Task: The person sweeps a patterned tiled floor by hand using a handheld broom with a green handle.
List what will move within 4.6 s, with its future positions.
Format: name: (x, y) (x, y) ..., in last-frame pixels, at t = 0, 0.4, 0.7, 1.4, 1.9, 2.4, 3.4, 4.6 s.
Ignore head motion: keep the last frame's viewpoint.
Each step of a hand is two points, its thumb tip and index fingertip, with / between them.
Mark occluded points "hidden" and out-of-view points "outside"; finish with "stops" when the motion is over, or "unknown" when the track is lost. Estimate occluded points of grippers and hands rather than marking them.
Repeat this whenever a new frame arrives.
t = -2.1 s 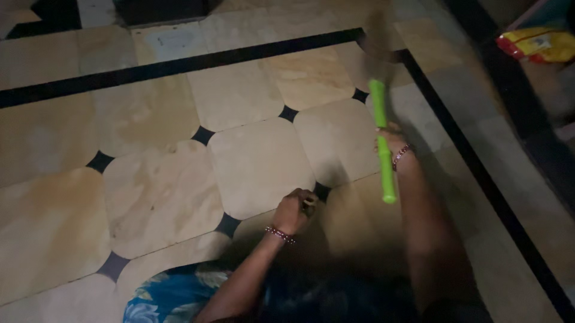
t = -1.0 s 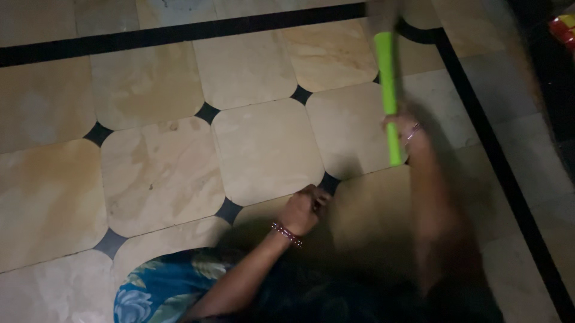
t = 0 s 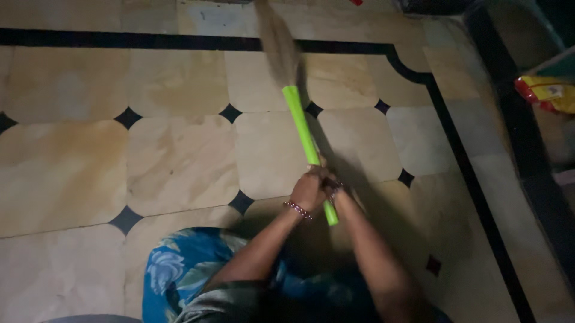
grass broom with green handle: (295, 106) (340, 129) (288, 133) (334, 136) (255, 122) (367, 174) (329, 207) (255, 188)
left hand: (329, 189)/(331, 179) (305, 172)/(306, 160) (242, 142)/(241, 132) (260, 169)/(262, 156) (253, 170)/(255, 158) (271, 175)/(272, 166) (263, 182)/(263, 174) (258, 160)/(261, 158)
right hand: (318, 153)/(312, 149) (335, 180)/(339, 173) (303, 191)/(308, 178) (318, 182)/(319, 186) (274, 200)/(284, 181) (358, 221)/(356, 223) (338, 270)/(334, 276) (294, 255)/(291, 273)

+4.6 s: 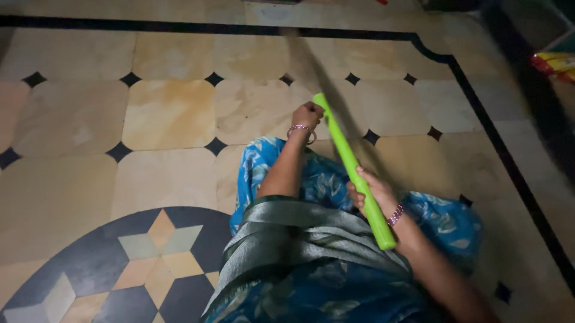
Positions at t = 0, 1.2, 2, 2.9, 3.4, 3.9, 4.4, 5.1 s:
grass broom with green handle: (327, 113) (286, 96) (294, 105) (243, 81) (328, 65) (264, 90) (322, 71) (280, 76)
left hand: (319, 110)/(321, 110) (265, 107)/(266, 105) (278, 89)/(280, 86) (227, 123)/(227, 121) (223, 136)/(224, 135) (279, 114)/(280, 110) (228, 140)/(230, 136) (230, 122)/(232, 121)
right hand: (355, 165)/(351, 184) (301, 143)/(300, 141) (305, 140)/(299, 154) (255, 134)/(258, 126) (312, 111)/(319, 106) (281, 148)/(281, 133) (305, 105)/(313, 102) (279, 124)/(284, 117)

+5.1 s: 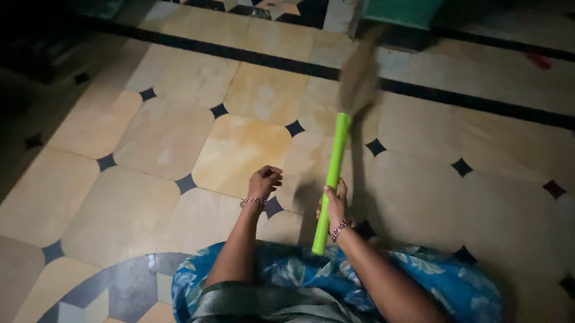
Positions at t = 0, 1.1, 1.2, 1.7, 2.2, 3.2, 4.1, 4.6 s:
grass broom with green handle: (341, 135) (323, 121) (326, 115) (349, 139) (296, 102) (284, 99) (286, 99) (269, 100)
left hand: (278, 175)/(281, 173) (322, 207)/(321, 189) (316, 206)/(317, 188) (309, 193)/(303, 198) (276, 168)/(271, 171) (270, 167)/(262, 171) (272, 162)/(270, 170) (302, 168)/(300, 165)
right hand: (325, 187)/(336, 177) (317, 184)/(318, 174) (314, 184)/(317, 173) (319, 179)/(321, 167) (316, 183)/(317, 173) (334, 177)/(332, 170) (319, 183)/(317, 176) (296, 160)/(300, 156)

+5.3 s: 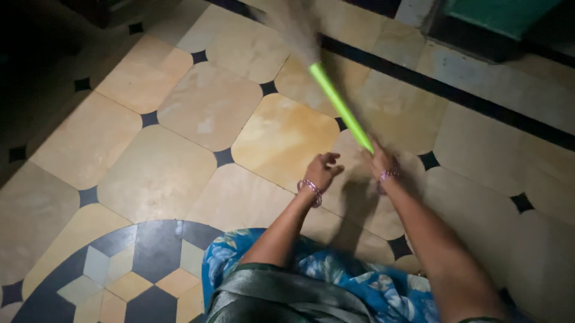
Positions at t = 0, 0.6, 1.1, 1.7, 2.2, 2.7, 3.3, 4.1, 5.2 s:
grass broom with green handle: (325, 83) (319, 95) (269, 145) (295, 86) (221, 156) (281, 119) (337, 143) (226, 150) (240, 81)
left hand: (342, 168)/(336, 157) (350, 174)/(346, 162) (338, 153)/(333, 141) (322, 140)/(318, 130) (305, 132)/(303, 125) (304, 131)/(301, 123) (312, 134)/(311, 126) (310, 135)/(309, 128) (289, 131)/(288, 123)
right hand: (363, 150)/(371, 134) (357, 148)/(364, 133) (339, 181)/(341, 173) (334, 153)/(336, 136) (302, 190)/(297, 176) (339, 184)/(341, 169) (392, 178)/(396, 164) (309, 179)/(304, 171) (289, 117)/(290, 105)

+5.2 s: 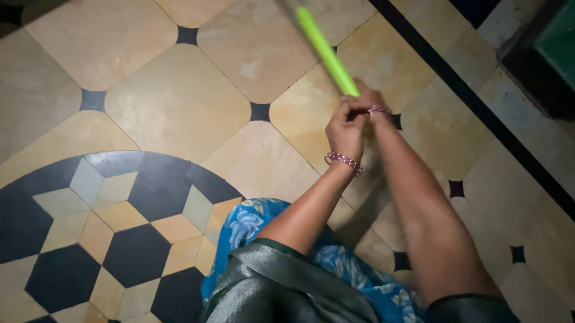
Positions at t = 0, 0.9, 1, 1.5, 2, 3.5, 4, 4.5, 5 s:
grass broom with green handle: (312, 29) (415, 65) (426, 54) (419, 91) (453, 90) (548, 261) (511, 201) (502, 234) outside
left hand: (362, 115)/(365, 107) (380, 134)/(383, 129) (381, 137)/(383, 132) (384, 139)/(386, 134) (385, 140)/(388, 134) (335, 165)/(338, 163) (350, 194)/(352, 191) (364, 213)/(366, 208) (382, 236)/(386, 231)
right hand: (347, 94)/(352, 81) (412, 139)/(425, 125) (413, 135)/(427, 122) (382, 133)/(372, 130) (417, 132)/(408, 137) (503, 263)/(492, 262) (465, 246)/(460, 242) (467, 257)/(457, 254) (512, 304)/(510, 300)

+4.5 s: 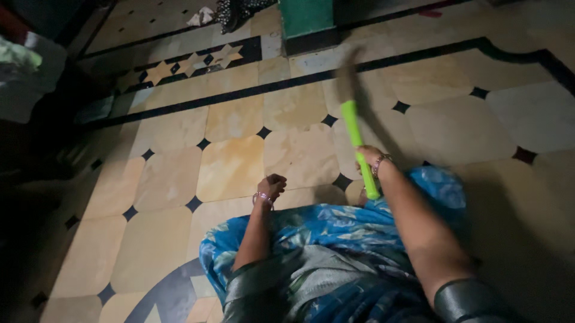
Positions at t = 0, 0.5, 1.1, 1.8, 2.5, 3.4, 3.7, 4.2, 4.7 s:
grass broom with green handle: (351, 118) (405, 98) (337, 109) (461, 89) (525, 73) (528, 49) outside (500, 67) outside
left hand: (284, 183)/(285, 180) (296, 181)/(298, 177) (299, 184)/(300, 181) (301, 183)/(303, 181) (303, 182)/(306, 181) (445, 186)/(451, 181) (461, 183)/(473, 177) (476, 181)/(482, 176) (534, 196)/(553, 194)
right hand: (356, 145)/(356, 149) (389, 138)/(393, 138) (355, 151)/(356, 156) (447, 118)/(444, 128) (484, 119)/(480, 124) (486, 106)/(479, 114) (528, 128)/(521, 132) (485, 122)/(497, 115) outside

